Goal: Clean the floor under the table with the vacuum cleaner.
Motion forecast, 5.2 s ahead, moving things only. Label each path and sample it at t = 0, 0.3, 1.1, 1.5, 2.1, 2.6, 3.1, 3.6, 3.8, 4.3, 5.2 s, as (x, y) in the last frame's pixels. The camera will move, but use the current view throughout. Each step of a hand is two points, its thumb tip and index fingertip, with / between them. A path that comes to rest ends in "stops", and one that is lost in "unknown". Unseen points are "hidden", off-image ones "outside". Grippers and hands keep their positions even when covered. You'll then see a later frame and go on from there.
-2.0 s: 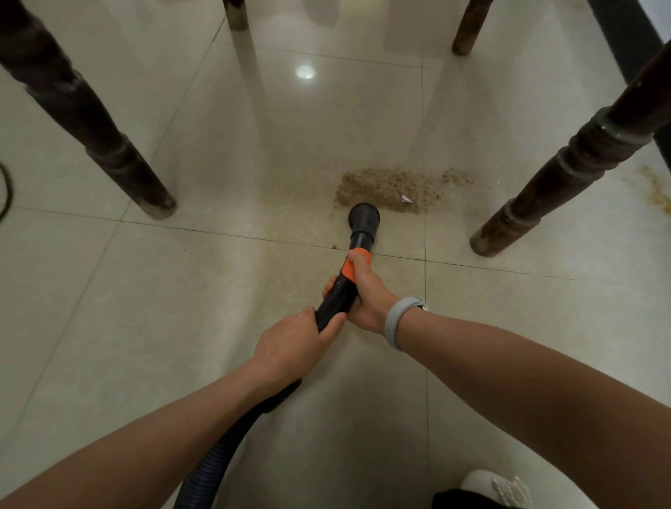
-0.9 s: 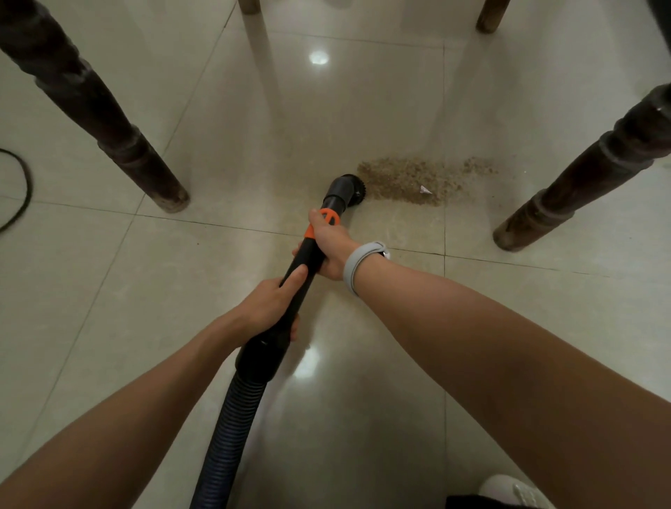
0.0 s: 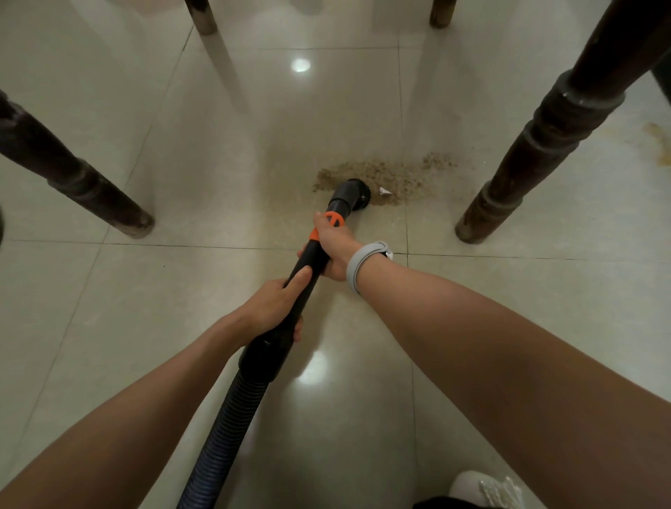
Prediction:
black vacuum hose wand with orange collar and round brush: (309, 262) (322, 259) (344, 253) (364, 244) (382, 250) (406, 241) (417, 228) (376, 252) (357, 254) (315, 268) (267, 242)
left hand: (312, 268)/(305, 305) (326, 264)/(318, 301) (351, 257)/(340, 290) (374, 247)/(357, 278) (386, 257)/(368, 283) (414, 247)/(392, 266) (427, 233)/(403, 249) (386, 260)/(368, 278) (367, 261)/(349, 283) (324, 276)/(310, 300) (269, 244)/(270, 281)
right hand: (313, 216)/(315, 235) (325, 211)/(326, 232) (350, 201)/(348, 228) (374, 199)/(371, 219) (393, 210)/(392, 226) (424, 199)/(419, 220) (436, 190)/(429, 210) (390, 212)/(384, 228) (368, 213)/(366, 230) (322, 224)/(319, 241) (274, 207)/(273, 220)

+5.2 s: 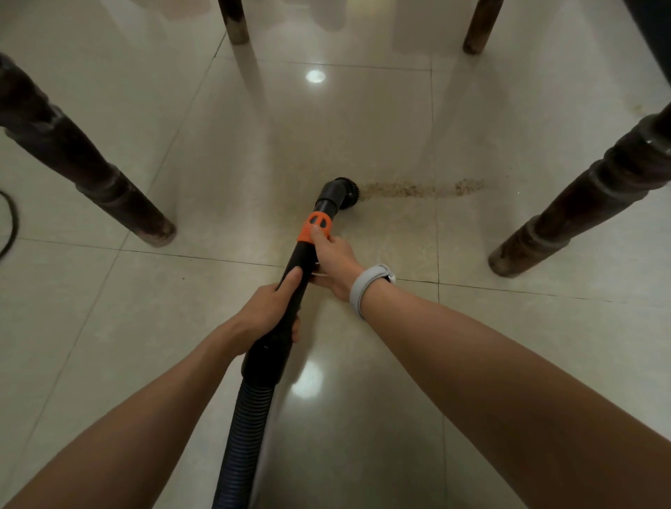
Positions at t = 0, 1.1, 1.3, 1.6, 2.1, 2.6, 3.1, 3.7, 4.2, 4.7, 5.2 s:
black vacuum hose wand with orange collar and round brush: (300, 264) (335, 248) (340, 254) (349, 257) (357, 246) (372, 250) (384, 241) (338, 235) (345, 294) (369, 289) (383, 273)
left hand: (304, 269)/(301, 307) (343, 250)/(329, 283) (348, 258)/(334, 290) (355, 262)/(341, 294) (367, 253)/(351, 283) (381, 255)/(365, 286) (395, 242)/(378, 276) (346, 237)/(334, 269) (355, 302)/(341, 332) (383, 294)/(361, 322) (374, 322)/(359, 319)
right hand: (310, 228)/(305, 241) (401, 349)/(380, 302) (404, 348)/(380, 302) (404, 346)/(381, 303) (404, 347)/(381, 304) (403, 347)/(380, 304) (404, 347)/(380, 304) (397, 326)/(384, 302) (375, 232)/(366, 248) (383, 234)/(386, 244) (400, 210)/(403, 222)

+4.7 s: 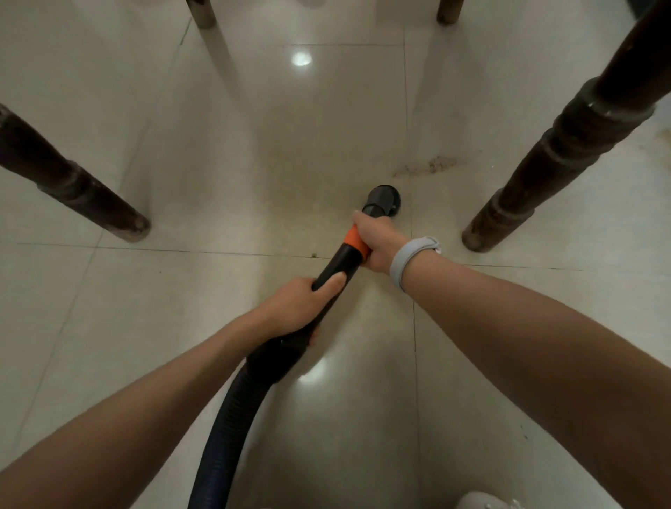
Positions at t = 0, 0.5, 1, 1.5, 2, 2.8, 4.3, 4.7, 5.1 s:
black vacuum hose wand with orange collar and round brush: (337, 271) (350, 255) (354, 234) (353, 253) (373, 223) (396, 222) (406, 209) (421, 201) (395, 216)
left hand: (346, 275)/(327, 303) (337, 303)/(326, 301) (342, 269)/(336, 282) (342, 279)/(330, 289) (368, 242)/(358, 270) (385, 238)/(375, 260) (384, 208)/(368, 228) (394, 215)/(379, 222) (373, 229)/(367, 252)
right hand: (350, 216)/(356, 226) (366, 191)/(372, 203) (361, 187)/(367, 200) (365, 210)/(365, 225) (387, 175)/(386, 191) (412, 171)/(408, 190) (445, 166)/(432, 188) (440, 153)/(435, 175) (408, 171)/(405, 189)

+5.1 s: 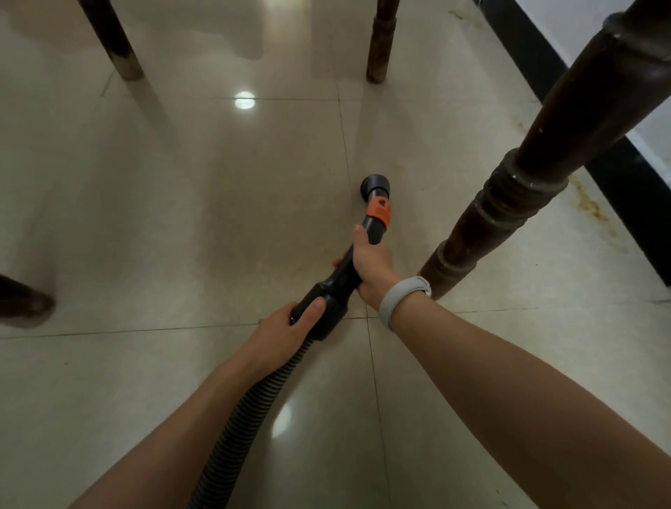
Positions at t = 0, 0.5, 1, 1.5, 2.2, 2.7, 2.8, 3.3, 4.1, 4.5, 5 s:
black vacuum hose wand with orange collar and round brush: (344, 277) (314, 345) (243, 316) (314, 390) (140, 327) (188, 348) (211, 349) (54, 496) (313, 464) (427, 431) (480, 372)
left hand: (321, 299)/(318, 318) (298, 371)/(299, 393) (211, 350)/(228, 406) (275, 438)/(288, 455) (126, 365)/(142, 387) (174, 392)/(180, 413) (189, 410)/(191, 428) outside outside (426, 483)/(396, 488) (509, 415)/(474, 412)
right hand: (353, 229)/(352, 246) (327, 294)/(323, 314) (244, 251)/(257, 269) (341, 312)/(339, 329) (181, 294)/(201, 290) (228, 279)/(232, 291) (211, 281)/(223, 293) (37, 402)/(59, 408) (332, 379)/(334, 393) (452, 373)/(449, 383) (485, 306)/(471, 317)

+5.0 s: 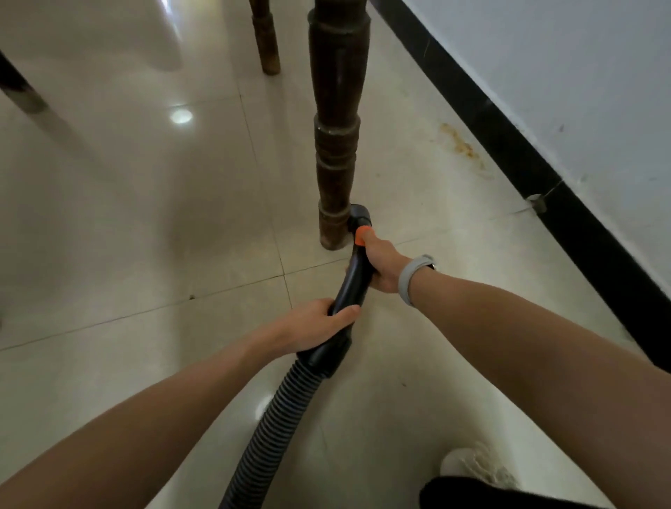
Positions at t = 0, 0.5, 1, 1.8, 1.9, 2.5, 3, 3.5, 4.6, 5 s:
black vacuum hose wand with orange collar and round brush: (353, 284) (363, 243) (348, 242) (407, 233) (396, 227) (403, 214) (376, 205) (405, 173) (385, 209) (414, 235)
left hand: (361, 303)/(351, 313) (370, 255)/(364, 271) (348, 251)/(340, 271) (403, 237)/(390, 253) (391, 235)/(384, 253) (408, 213)/(399, 238) (387, 209)/(380, 230) (405, 176)/(401, 195) (418, 232)/(411, 230) (434, 267)/(409, 263)
right hand: (354, 237)/(351, 249) (368, 194)/(362, 213) (362, 203)/(353, 218) (426, 201)/(418, 212) (409, 197)/(400, 210) (406, 190)/(404, 199) (365, 170)/(367, 186) (400, 144)/(403, 156) (360, 184)/(364, 187) (402, 205)/(407, 212)

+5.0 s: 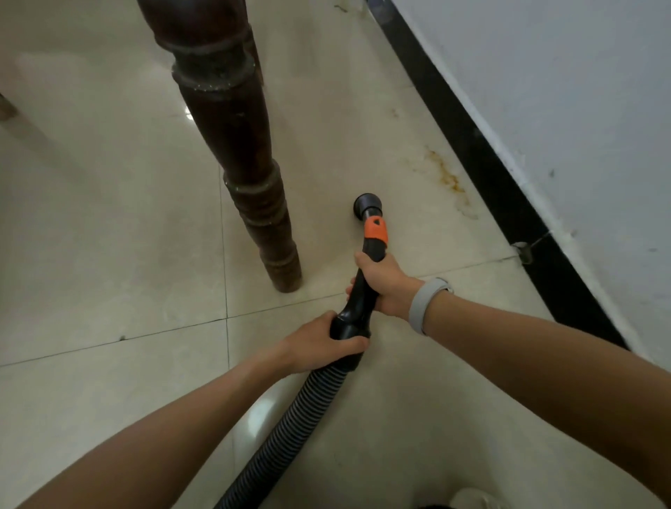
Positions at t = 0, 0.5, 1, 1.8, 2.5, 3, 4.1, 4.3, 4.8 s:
black vacuum hose wand with orange collar and round brush: (362, 295) (312, 317) (334, 336) (310, 333) (450, 303) (361, 348) outside hidden hidden
left hand: (372, 342)/(352, 328) (312, 393)/(311, 364) (354, 398)/(346, 385) (315, 362)/(304, 371) (456, 314)/(424, 323) (373, 357)/(356, 378) outside unknown
right hand: (354, 256)/(361, 262) (308, 267)/(313, 279) (309, 288)/(314, 294) (323, 286)/(332, 294) (473, 267)/(480, 276) (371, 306)/(380, 312) outside unknown

